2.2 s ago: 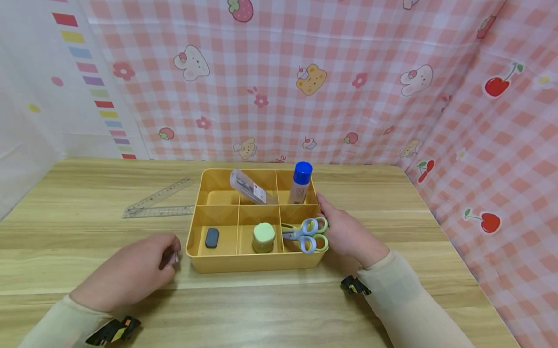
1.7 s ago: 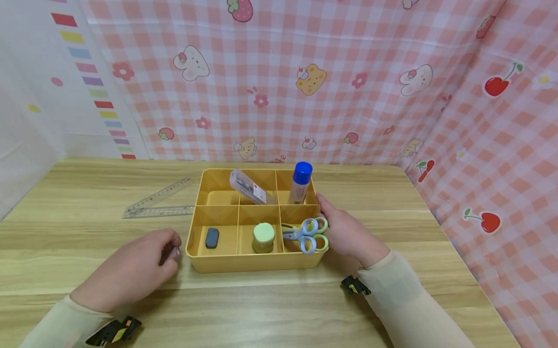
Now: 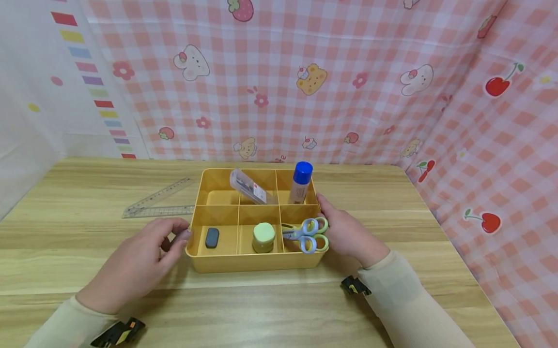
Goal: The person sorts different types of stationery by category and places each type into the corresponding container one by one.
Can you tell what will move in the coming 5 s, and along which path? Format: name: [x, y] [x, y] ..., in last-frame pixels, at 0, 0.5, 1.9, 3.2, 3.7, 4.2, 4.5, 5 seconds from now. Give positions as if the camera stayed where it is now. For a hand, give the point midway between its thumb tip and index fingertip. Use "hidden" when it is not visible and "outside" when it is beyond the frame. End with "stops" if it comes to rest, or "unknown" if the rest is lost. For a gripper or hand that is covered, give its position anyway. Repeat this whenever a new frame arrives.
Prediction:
small pink eraser: [183, 236] [185, 236] [196, 238] [202, 241] stops
left hand: [195, 231] [197, 232] [204, 238] [207, 242] stops

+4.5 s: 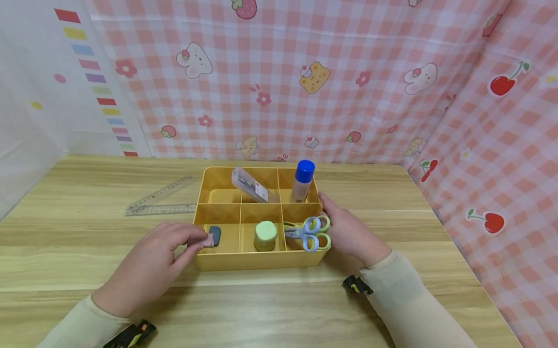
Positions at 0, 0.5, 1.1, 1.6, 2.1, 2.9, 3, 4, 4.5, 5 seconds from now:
small pink eraser: [206, 240] [206, 241] [206, 241] [207, 241] [207, 242] [208, 243] [207, 243] [217, 249] [222, 252] [222, 252]
left hand: [211, 241] [211, 241] [212, 241] [211, 241] [210, 239] [210, 239] [210, 239] [207, 234] [183, 216] [165, 254]

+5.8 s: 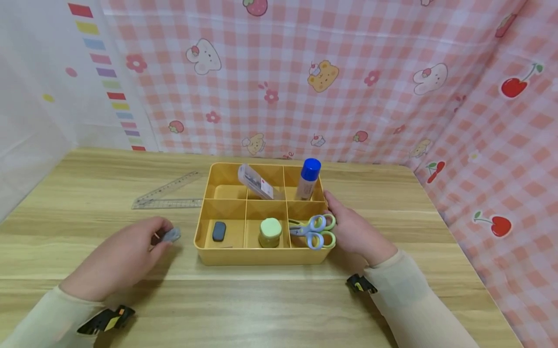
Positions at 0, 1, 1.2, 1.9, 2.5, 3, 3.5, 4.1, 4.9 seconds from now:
light gray eraser: [170, 237] [221, 229] [226, 229] [230, 233] [230, 233] [232, 241] stops
left hand: [178, 237] [225, 228] [232, 228] [233, 233] [233, 232] [233, 223] [191, 195] [159, 203] [155, 199]

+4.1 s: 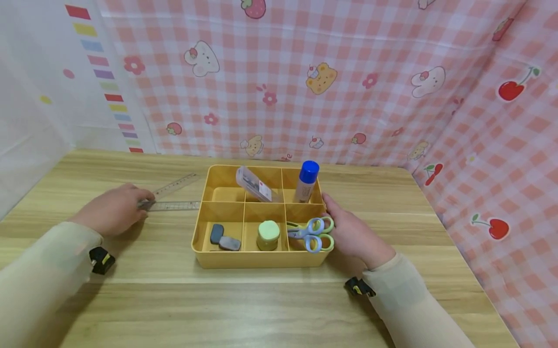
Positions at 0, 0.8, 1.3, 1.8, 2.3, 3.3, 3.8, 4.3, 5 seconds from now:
clear plastic ruler: [169, 189] [169, 189] [168, 189] [160, 181] [165, 173] [188, 183] [194, 184] [204, 193] [210, 195]
left hand: [157, 205] [153, 201] [149, 196] [144, 189] [147, 182] [169, 186] [174, 185] [185, 191] [194, 192]

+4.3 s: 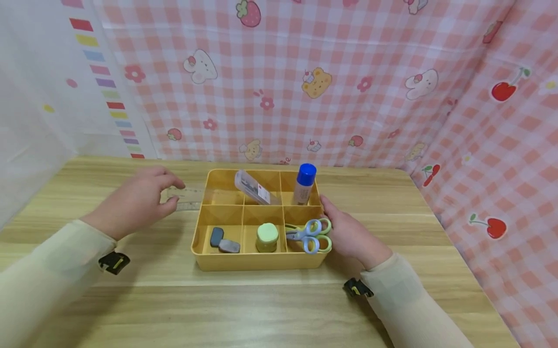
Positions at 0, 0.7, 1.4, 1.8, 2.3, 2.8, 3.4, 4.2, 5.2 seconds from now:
clear plastic ruler: [184, 206] [184, 206] [184, 206] [184, 206] [184, 206] [184, 206] [184, 206] [168, 207] [168, 206]
left hand: [184, 194] [194, 195] [200, 197] [203, 198] [206, 197] [196, 187] [156, 198] [152, 209] [152, 211]

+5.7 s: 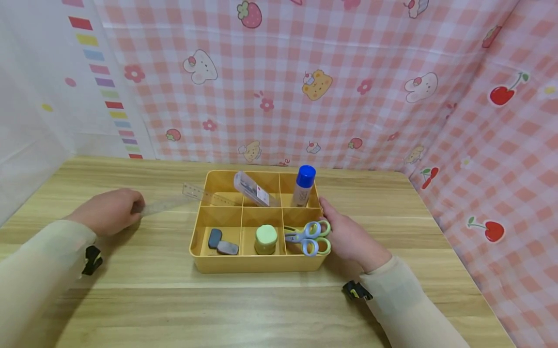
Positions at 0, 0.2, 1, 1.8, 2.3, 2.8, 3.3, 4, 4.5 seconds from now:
clear plastic ruler: [166, 204] [165, 201] [154, 175] [162, 168] [172, 169] [183, 177] [186, 181] [185, 182] [190, 183]
left hand: [147, 212] [145, 211] [144, 188] [152, 183] [161, 182] [167, 186] [167, 188] [166, 188] [172, 187]

